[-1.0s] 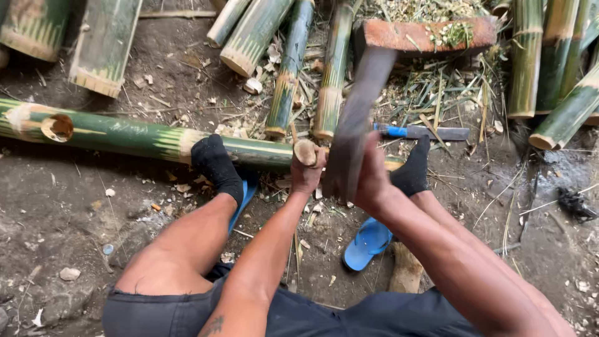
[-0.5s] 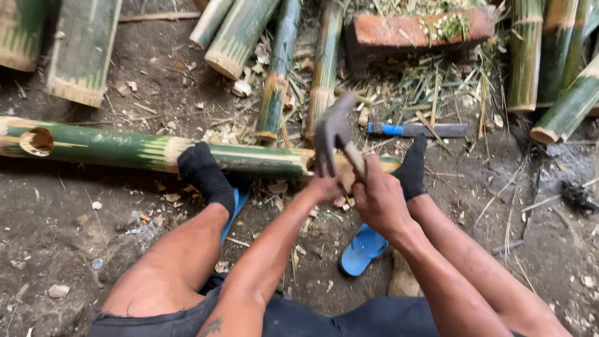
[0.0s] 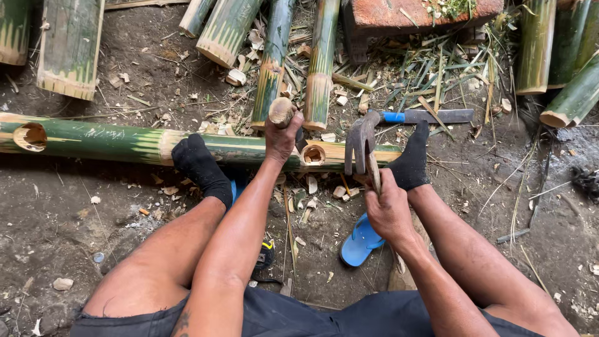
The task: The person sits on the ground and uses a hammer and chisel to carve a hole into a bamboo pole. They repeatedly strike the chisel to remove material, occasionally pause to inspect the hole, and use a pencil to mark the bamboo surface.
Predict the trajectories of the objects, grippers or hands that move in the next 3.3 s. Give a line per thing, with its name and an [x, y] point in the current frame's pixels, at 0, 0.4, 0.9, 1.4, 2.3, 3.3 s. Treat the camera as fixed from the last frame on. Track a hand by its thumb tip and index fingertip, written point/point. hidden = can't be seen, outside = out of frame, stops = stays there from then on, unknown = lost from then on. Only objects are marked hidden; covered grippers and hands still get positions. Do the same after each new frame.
claw hammer with wooden handle: [368, 154] [363, 122] [287, 115] [313, 102] [313, 119] [377, 134]
chisel with round wooden handle: [284, 120] [302, 126] [288, 135] [294, 136] [302, 138] [342, 167]
left hand: [301, 113]/[297, 111] [322, 132]/[318, 125] [308, 132]/[308, 124] [310, 135]/[310, 126] [317, 136]/[315, 126] [345, 176]/[352, 157]
right hand: [371, 187]/[373, 178] [364, 161]/[370, 152] [324, 144]/[327, 133] [345, 141]/[349, 131] [344, 150]/[348, 141] [381, 179]/[385, 163]

